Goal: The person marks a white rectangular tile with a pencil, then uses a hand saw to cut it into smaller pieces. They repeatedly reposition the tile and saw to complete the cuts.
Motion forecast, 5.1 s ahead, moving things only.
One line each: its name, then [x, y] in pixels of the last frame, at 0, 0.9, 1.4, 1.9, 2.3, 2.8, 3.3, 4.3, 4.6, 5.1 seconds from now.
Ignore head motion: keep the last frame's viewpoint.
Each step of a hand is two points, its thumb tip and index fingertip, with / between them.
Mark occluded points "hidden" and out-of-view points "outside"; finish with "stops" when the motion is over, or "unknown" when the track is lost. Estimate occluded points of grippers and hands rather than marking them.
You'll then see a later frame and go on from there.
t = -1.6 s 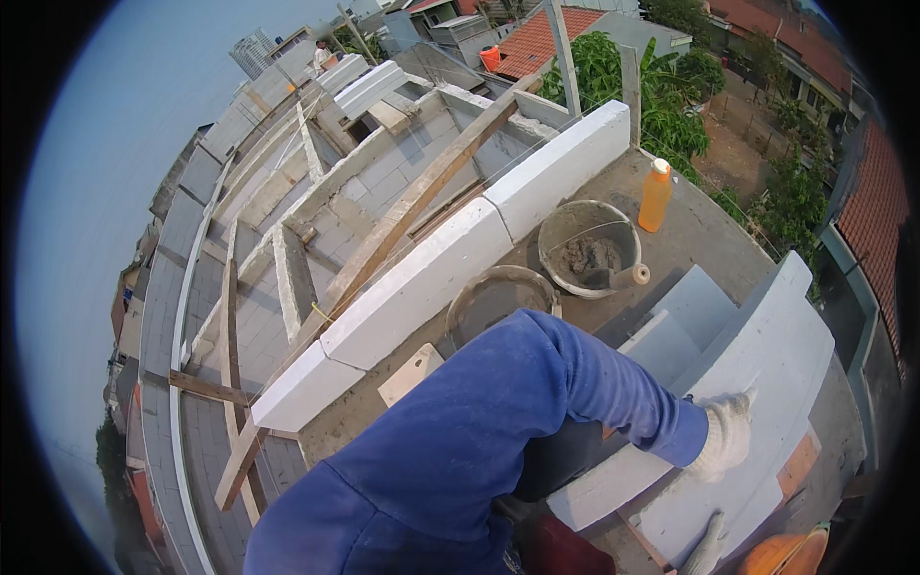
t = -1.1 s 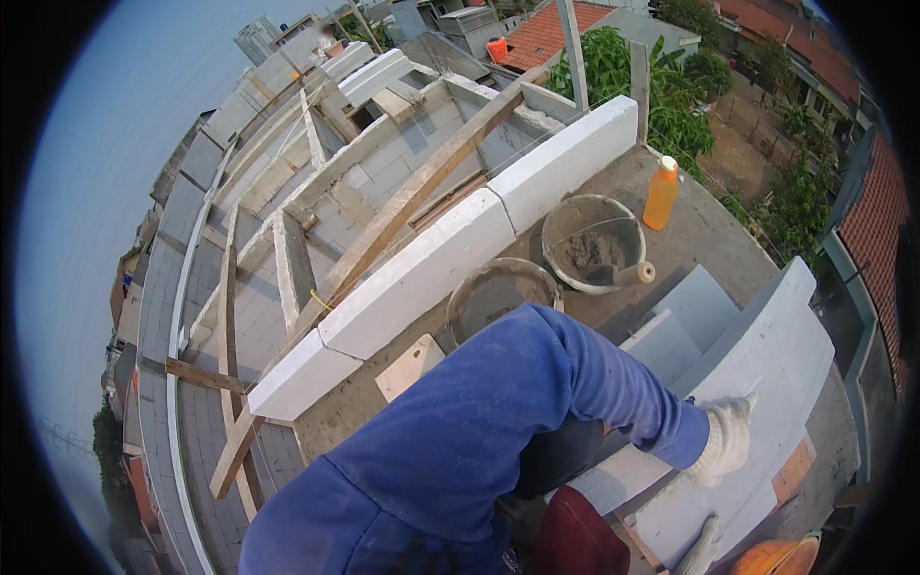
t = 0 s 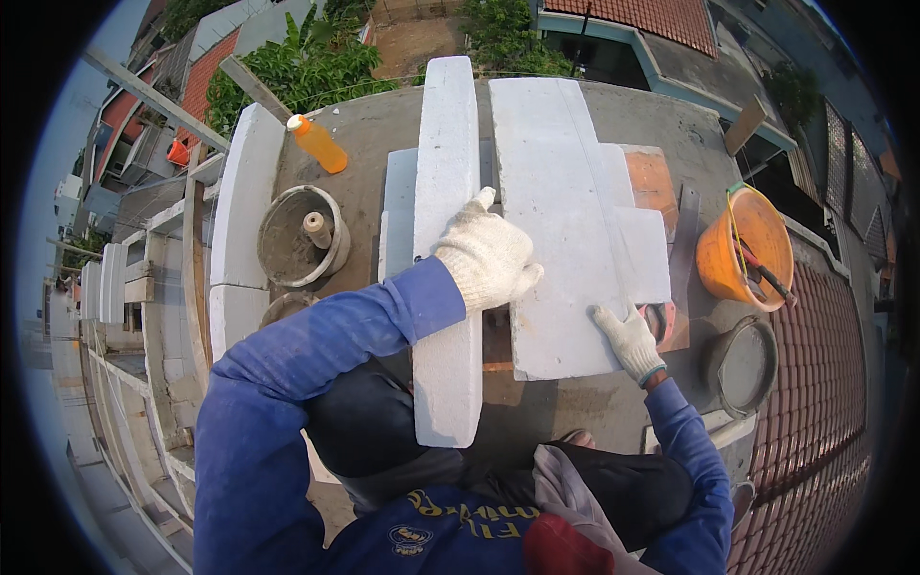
plain white concrete block: [448, 244] [448, 265] [448, 264] [447, 260] [448, 255] [447, 252] [447, 252] [440, 247] [430, 247] [427, 251]
white concrete block with pencil line: [561, 230] [578, 300] [579, 301] [577, 300] [583, 296] stops
left hand: [535, 270]/[500, 268] [521, 269]/[495, 258] [517, 266]/[491, 255] [516, 269]/[483, 264] [520, 269]/[487, 270] [524, 271]/[490, 268] [525, 264]/[507, 247] [463, 199]/[385, 141] [442, 197]/[403, 178] [437, 198]/[424, 186]
right hand: [595, 313]/[616, 298] [647, 370]/[630, 361] [626, 334]/[611, 324] [623, 313]/[610, 308] [628, 316]/[615, 309] [629, 316]/[615, 310] [626, 309]/[614, 308] [625, 304]/[611, 302] [627, 305]/[614, 305] [632, 303]/[628, 310]

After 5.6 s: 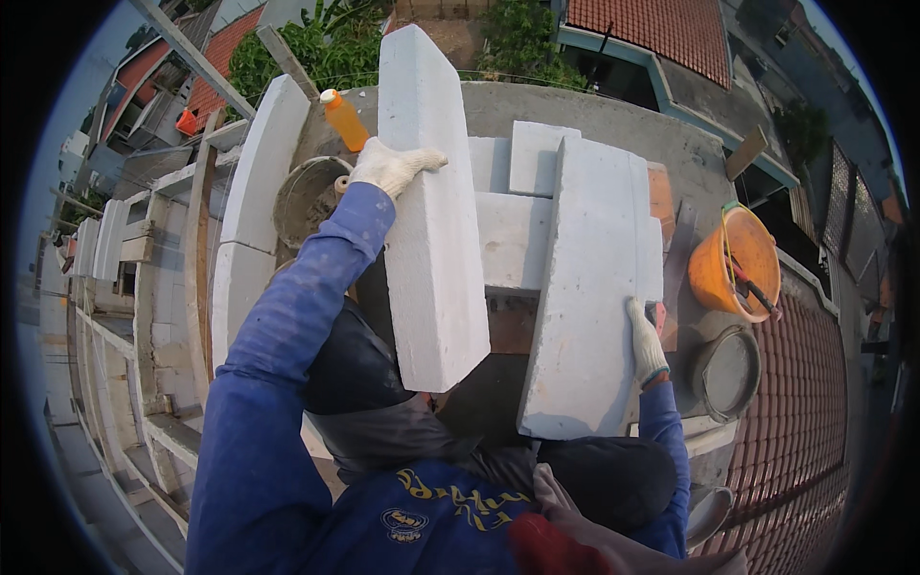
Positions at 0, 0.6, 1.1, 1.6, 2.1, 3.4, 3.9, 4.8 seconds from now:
plain white concrete block: [430, 208] [433, 209] [438, 209] [493, 210] [560, 216] [519, 229] [552, 226] [542, 343]
white concrete block with pencil line: [592, 287] [590, 290] [588, 291] [610, 322] [629, 333] [627, 333] [626, 334] [654, 335]
left hand: [435, 162]/[420, 150] [443, 158]/[421, 149] [449, 157]/[428, 147] [515, 159]/[486, 147] [571, 161]/[559, 153] [491, 161]/[482, 169] [537, 182]/[510, 168] [639, 374]/[613, 376]
right hand: [631, 299]/[628, 299] [632, 360]/[621, 355] [614, 370]/[601, 366] [630, 405]/[615, 398] [646, 415]/[627, 410] [638, 424]/[623, 417] [641, 422]/[626, 411] [672, 421]/[662, 409]

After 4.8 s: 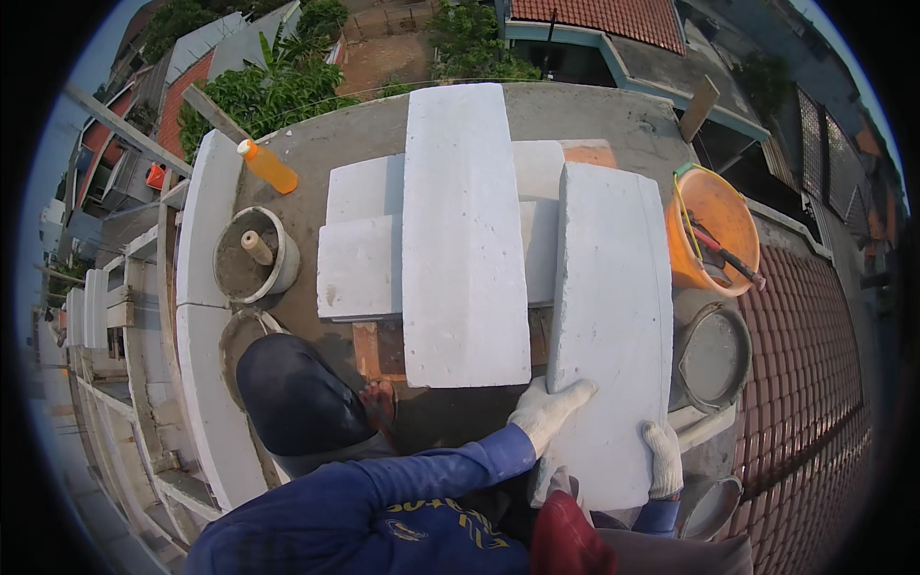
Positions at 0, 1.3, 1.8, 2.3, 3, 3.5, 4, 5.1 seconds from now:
white concrete block with pencil line: [612, 333] [508, 229] [509, 222] [506, 206] [488, 211] [488, 198] [488, 178] [497, 192]
hand saw with red handle: [636, 264] [636, 264] [636, 264] [636, 264] [633, 261] [638, 279] [637, 212] [568, 177]
left hand: [593, 384]/[571, 386] [459, 207]/[446, 203] [460, 217]/[425, 193] [446, 168]/[390, 143] [491, 57]/[471, 44] [494, 62]/[478, 48] [471, 130]/[450, 113] [476, 145]/[442, 131]
right hand: [646, 426]/[638, 410] [542, 236]/[528, 253] [535, 244]/[533, 259] [536, 281]/[536, 284] [593, 336]/[602, 311] [620, 351]/[630, 352] [627, 308]/[635, 316] [553, 272]/[574, 267]

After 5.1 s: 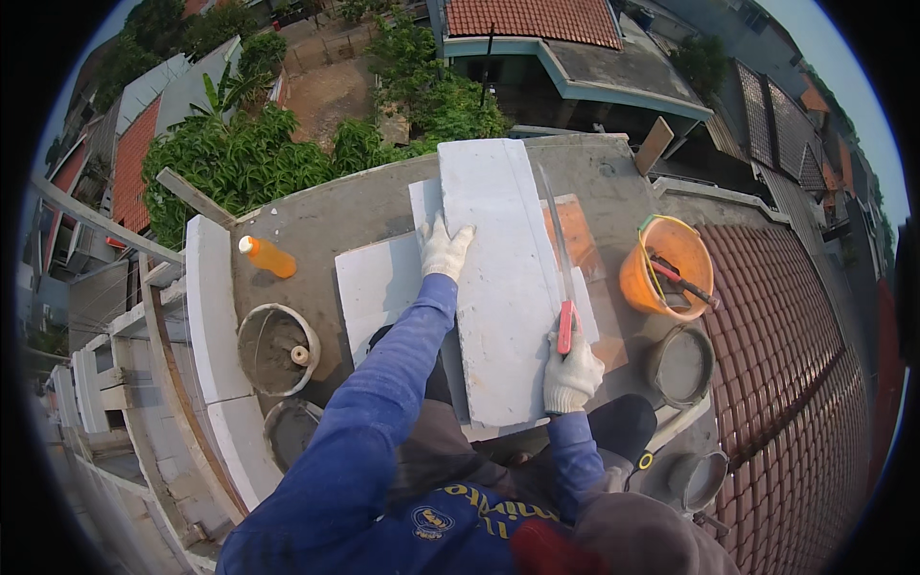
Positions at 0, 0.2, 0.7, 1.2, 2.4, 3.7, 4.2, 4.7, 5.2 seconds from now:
hand saw with red handle: [562, 270] [562, 273] [582, 263] [551, 233] [543, 223] [528, 171] [529, 179] [534, 198] [542, 221]
right hand: [554, 338]/[569, 331] [552, 340]/[564, 343] [577, 334]/[587, 332] [568, 300]/[577, 291] [564, 304]/[578, 278] [549, 202]/[554, 190] [552, 240]/[560, 221] [563, 259]/[570, 239] [569, 284]/[577, 260]

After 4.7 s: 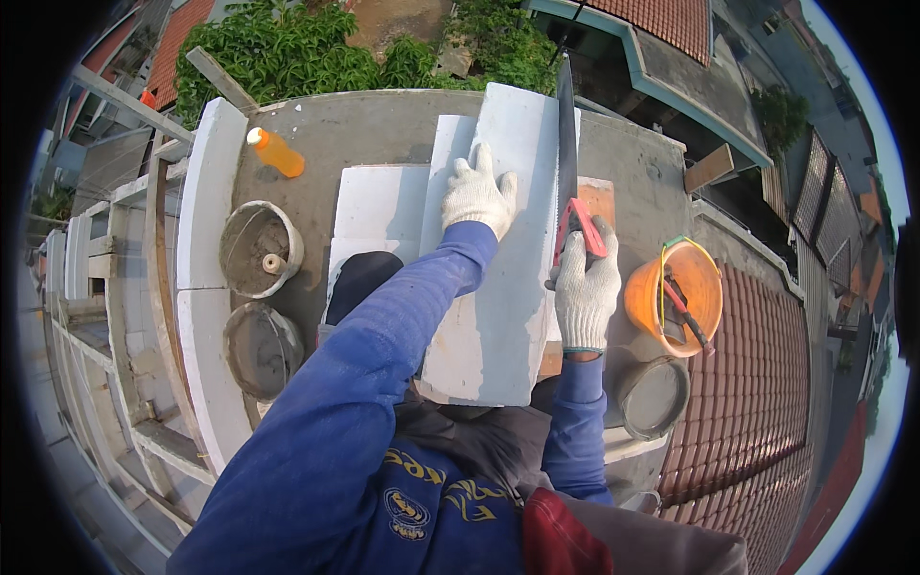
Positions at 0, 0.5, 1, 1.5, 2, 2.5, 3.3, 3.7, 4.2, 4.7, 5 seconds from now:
hand saw with red handle: [568, 172] [567, 199] [568, 228] [568, 264] [564, 275] [563, 275] [570, 147] [569, 207] [566, 224] [566, 252] [568, 199]
right hand: [576, 248]/[591, 230] [572, 277]/[590, 255] [573, 302]/[592, 279] [571, 347]/[593, 322] [564, 356]/[591, 328] [553, 355]/[580, 330] [569, 210]/[584, 199] [572, 286]/[589, 267] [557, 304]/[581, 283] [564, 328]/[587, 305] [566, 279]/[586, 257]

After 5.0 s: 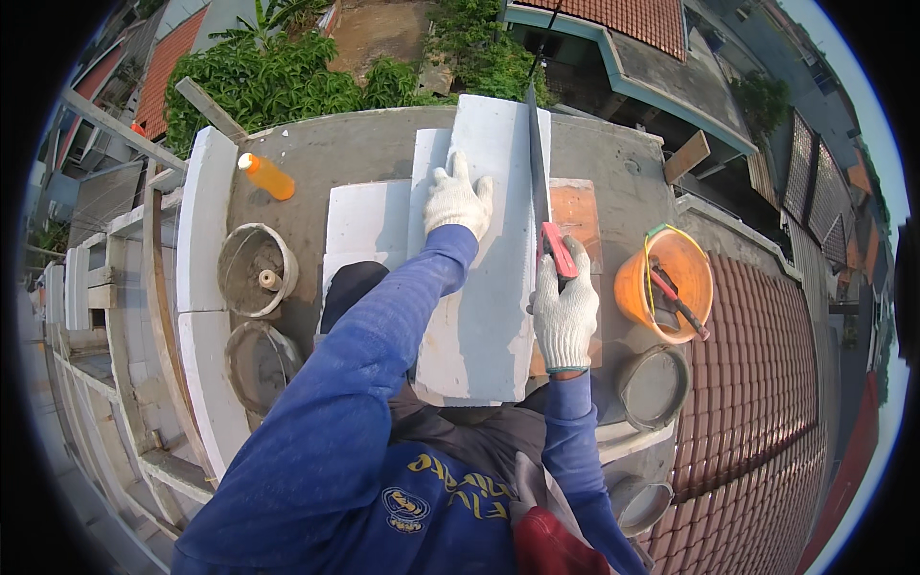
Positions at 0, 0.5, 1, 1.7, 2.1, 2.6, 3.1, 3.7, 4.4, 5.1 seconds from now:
hand saw with red handle: [542, 196] [541, 175] [541, 185] [543, 289] [540, 200] [539, 189] [541, 195] [540, 202] [545, 245] [535, 281]
left hand: [486, 180]/[454, 154] [487, 182]/[453, 156] [487, 180]/[453, 153] [486, 182]/[454, 156] [486, 181]/[453, 155] [486, 179]/[453, 154] [486, 180]/[452, 153] [486, 179]/[451, 152] [503, 187]/[470, 154] [525, 211]/[498, 168]
right hand: [547, 271]/[565, 250] [550, 236]/[565, 219] [554, 253]/[565, 233] [545, 371]/[571, 344] [545, 272]/[563, 252] [545, 258]/[562, 237] [548, 266]/[564, 247] [546, 256]/[560, 239] [545, 248]/[552, 249] [541, 257]/[545, 253]

